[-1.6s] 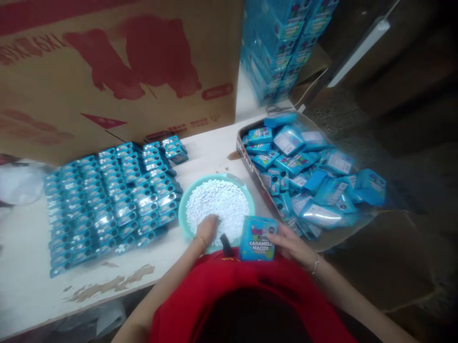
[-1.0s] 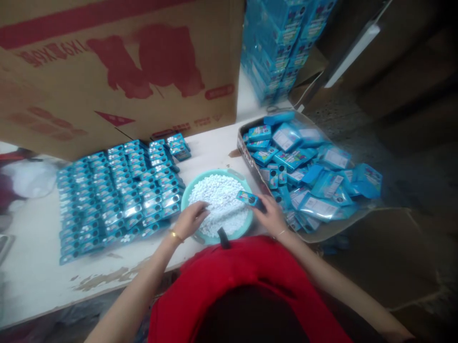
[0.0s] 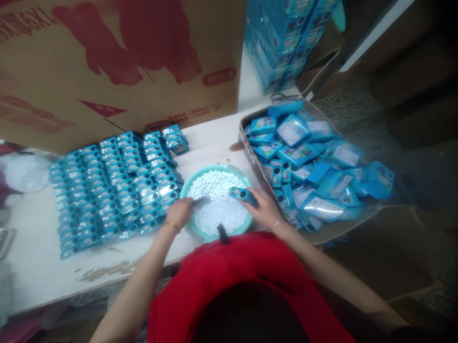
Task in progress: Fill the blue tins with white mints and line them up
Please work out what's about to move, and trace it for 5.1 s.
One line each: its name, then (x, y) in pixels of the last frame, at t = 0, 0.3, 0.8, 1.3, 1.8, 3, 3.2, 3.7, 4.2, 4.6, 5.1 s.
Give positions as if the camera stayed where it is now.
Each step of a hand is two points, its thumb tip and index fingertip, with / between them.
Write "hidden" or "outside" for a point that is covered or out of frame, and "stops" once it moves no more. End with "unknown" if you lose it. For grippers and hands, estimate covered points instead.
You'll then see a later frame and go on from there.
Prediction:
narrow metal scoop: (201, 201) (216, 203) (216, 204) (210, 191) (211, 196) (202, 203) (216, 203) (215, 203) (226, 202) (215, 204) (218, 202)
left hand: (195, 206)/(195, 206) (216, 204)/(216, 202) (208, 211)/(209, 207) (197, 199)/(198, 200) (212, 198)/(213, 196) (197, 208)/(196, 209) (215, 207)/(215, 206) (205, 211)/(205, 207) (212, 207)/(212, 210) (213, 209)/(213, 208) (207, 210)/(208, 205)
right hand: (245, 203)/(244, 190) (244, 206)/(245, 196) (240, 207)/(237, 195) (241, 208)/(237, 196) (246, 204)/(247, 192) (247, 202)/(245, 190) (249, 200)/(250, 188) (246, 202)/(243, 191) (239, 205)/(235, 194) (250, 200)/(250, 188) (248, 200)/(247, 188)

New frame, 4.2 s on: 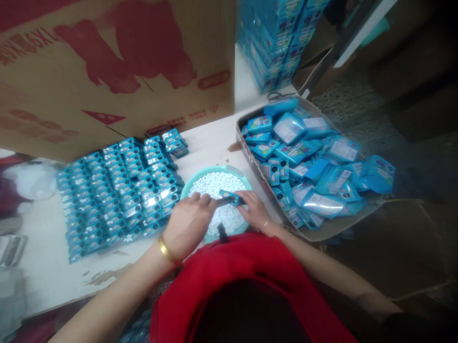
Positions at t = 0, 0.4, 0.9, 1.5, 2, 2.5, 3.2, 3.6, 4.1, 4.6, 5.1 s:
narrow metal scoop: (223, 201) (215, 205) (216, 202) (220, 195) (224, 167) (183, 145) (216, 213) (225, 205) (219, 211) (218, 216) (219, 203)
blue mint tin: (231, 198) (244, 190) (241, 191) (235, 198) (220, 172) (178, 151) (180, 158) stops
blue mint tin: hidden hidden hidden hidden hidden (277, 159) (275, 236) (270, 222) (236, 207) (231, 210) (245, 216)
left hand: (208, 207)/(210, 210) (213, 209)/(213, 208) (206, 210)/(207, 206) (211, 208)/(210, 199) (211, 179)/(210, 174) (179, 154)/(176, 150) (216, 219)/(216, 217) (219, 212)/(218, 209) (208, 221)/(211, 215) (209, 221)/(207, 223) (217, 209)/(218, 206)
right hand: (238, 204)/(232, 194) (248, 199)/(247, 187) (246, 199)/(245, 187) (236, 204)/(234, 193) (275, 171)/(262, 160) (285, 168)/(275, 168) (277, 242)/(273, 227) (267, 228)/(272, 218) (240, 214)/(236, 203) (236, 216)/(230, 205) (240, 217)/(244, 211)

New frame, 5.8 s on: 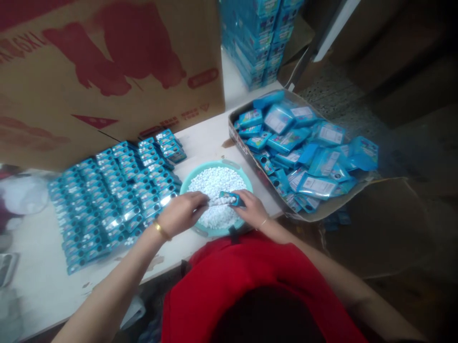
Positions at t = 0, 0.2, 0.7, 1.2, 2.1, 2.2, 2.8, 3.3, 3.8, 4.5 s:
narrow metal scoop: (217, 201) (218, 202) (215, 201) (215, 199) (203, 205) (212, 207) (212, 199) (220, 199) (220, 196) (217, 198)
blue mint tin: (231, 198) (229, 199) (243, 198) (243, 198) (237, 200) (241, 208) (239, 199) (233, 200) (245, 199) (231, 196)
left hand: (208, 207)/(208, 205) (207, 207)/(207, 209) (212, 205)/(213, 203) (205, 205)/(206, 200) (198, 210)/(198, 211) (209, 211)/(209, 210) (202, 208)/(205, 203) (205, 207)/(206, 208) (221, 200)/(222, 197) (207, 206)/(208, 203)
right hand: (233, 205)/(231, 194) (233, 206)/(229, 195) (239, 203)/(242, 196) (242, 205)/(245, 194) (233, 205)/(237, 200) (234, 204)/(240, 204) (239, 207)/(241, 195) (233, 206)/(231, 195) (245, 206)/(247, 194) (232, 203)/(231, 192)

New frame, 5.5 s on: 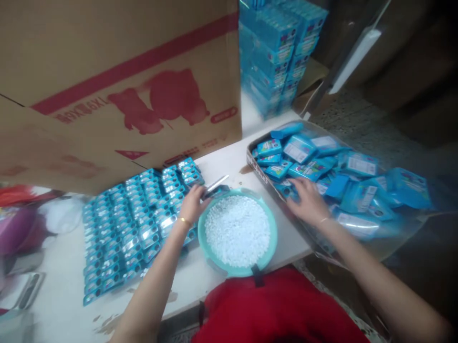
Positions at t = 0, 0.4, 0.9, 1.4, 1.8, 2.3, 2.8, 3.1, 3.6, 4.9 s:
narrow metal scoop: (216, 184) (195, 181) (229, 255) (247, 235) (244, 230) (241, 237) (220, 225) (235, 225) (236, 228) (245, 228)
blue mint tin: (215, 192) (197, 186) (199, 189) stops
blue mint tin: (292, 192) (291, 189) (295, 282) (293, 278) (283, 236) (250, 230) (263, 227) (276, 229) (264, 226) (276, 225)
left hand: (212, 198)/(209, 194) (197, 188)/(190, 182) (221, 266)/(223, 265) (248, 237)/(246, 232) (232, 242)/(231, 235) (232, 247)/(231, 243) (213, 234)/(213, 232) (236, 230)/(237, 226) (226, 239)/(228, 231) (239, 235)/(238, 229)
right hand: (287, 198)/(286, 181) (291, 193)/(293, 178) (313, 283)/(302, 274) (304, 291)/(300, 268) (280, 244)/(282, 230) (263, 237)/(256, 231) (268, 235)/(266, 225) (279, 239)/(281, 225) (269, 235)/(267, 223) (278, 235)/(282, 224)

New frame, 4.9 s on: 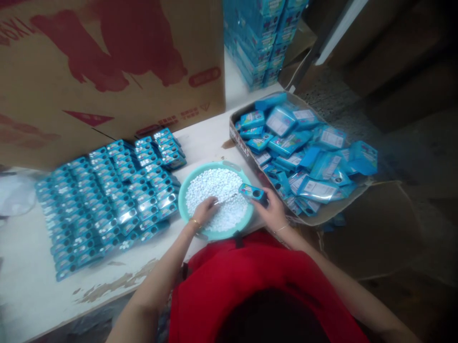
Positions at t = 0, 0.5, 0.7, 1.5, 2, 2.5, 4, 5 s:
narrow metal scoop: (225, 199) (221, 201) (222, 203) (225, 202) (220, 200) (224, 198) (225, 204) (177, 161)
blue mint tin: (253, 192) (234, 198) (232, 200) (255, 194) (238, 197) (238, 200) (234, 201) (176, 167)
left hand: (218, 205)/(218, 201) (209, 208)/(211, 204) (210, 208)/(212, 211) (223, 208)/(223, 204) (209, 210)/(211, 205) (208, 206)/(209, 206) (209, 210)/(213, 213) (177, 169)/(173, 167)
right hand: (254, 201)/(258, 191) (241, 205)/(236, 194) (240, 207)/(233, 195) (255, 202)/(260, 192) (244, 205)/(241, 194) (242, 207)/(238, 196) (241, 208)/(236, 197) (281, 181)/(285, 175)

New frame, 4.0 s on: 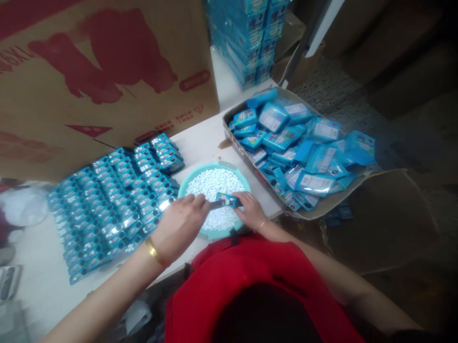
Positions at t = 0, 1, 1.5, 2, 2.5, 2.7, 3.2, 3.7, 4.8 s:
narrow metal scoop: (217, 204) (173, 165) (199, 216) (221, 206) (210, 204) (212, 202) (211, 203) (209, 196) (211, 197)
blue mint tin: (228, 200) (174, 171) stops
blue mint tin: hidden (278, 173) (264, 190) (259, 201) (231, 197) (226, 197) (228, 200) (238, 197) (230, 200)
left hand: (200, 210)/(205, 213) (174, 173)/(170, 171) (191, 220)/(192, 219) (221, 208)/(221, 206) (202, 212)/(203, 207) (203, 208)/(203, 206) (203, 209)/(206, 209) (205, 202)/(207, 201) (199, 204)/(200, 206)
right hand: (236, 207)/(230, 196) (276, 177)/(280, 171) (273, 188)/(272, 183) (264, 204)/(267, 194) (240, 205)/(235, 192) (237, 207)/(229, 195) (237, 208)/(228, 196) (243, 206)/(242, 193) (236, 207)/(230, 196)

